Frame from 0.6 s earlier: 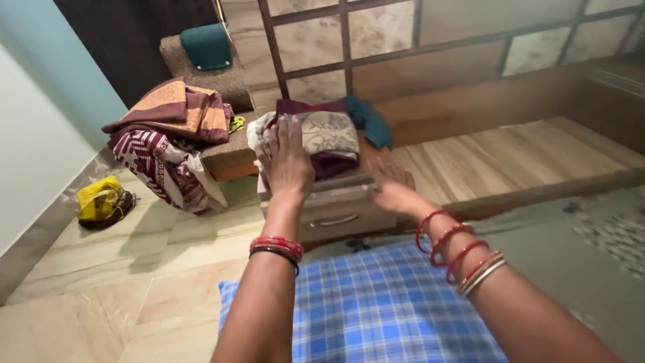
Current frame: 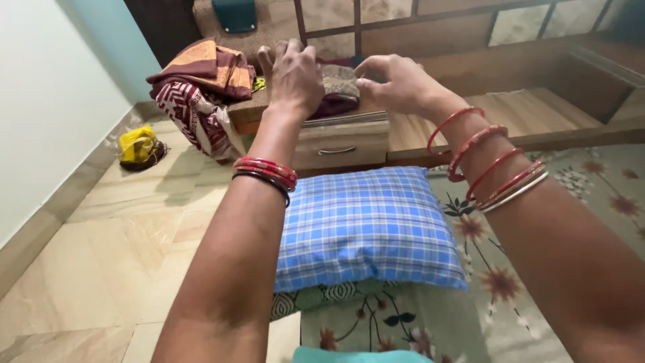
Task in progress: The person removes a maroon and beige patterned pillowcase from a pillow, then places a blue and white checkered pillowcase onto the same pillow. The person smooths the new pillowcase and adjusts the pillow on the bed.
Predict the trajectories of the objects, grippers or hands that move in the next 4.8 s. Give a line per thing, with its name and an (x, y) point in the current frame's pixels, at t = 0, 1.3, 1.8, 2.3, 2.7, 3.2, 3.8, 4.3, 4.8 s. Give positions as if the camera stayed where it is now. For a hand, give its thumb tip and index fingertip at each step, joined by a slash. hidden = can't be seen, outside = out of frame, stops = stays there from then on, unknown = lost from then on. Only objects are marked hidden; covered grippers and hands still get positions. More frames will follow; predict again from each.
blue and white checkered pillow: (353, 227) (353, 227) (353, 227) (349, 245) (349, 249) (352, 247) (342, 220) (343, 211) (341, 212)
dark green patterned pillow: (333, 294) (333, 294) (333, 294) (337, 310) (335, 310) (335, 307) (326, 280) (327, 270) (329, 274)
left hand: (311, 70)/(313, 58) (283, 198)/(287, 194) (304, 234)/(309, 225) (335, 299)/(326, 230) (311, 276)/(333, 236) (315, 273)/(346, 250) (298, 249)/(329, 219) (304, 248)/(329, 210) (310, 232)/(302, 208)
right hand: (358, 87)/(359, 77) (359, 183)/(370, 178) (355, 255)/(356, 214) (373, 307)/(353, 233) (370, 302)/(354, 238) (377, 268)/(358, 238) (360, 234)/(340, 208) (354, 263)/(340, 202) (353, 229)/(356, 197)

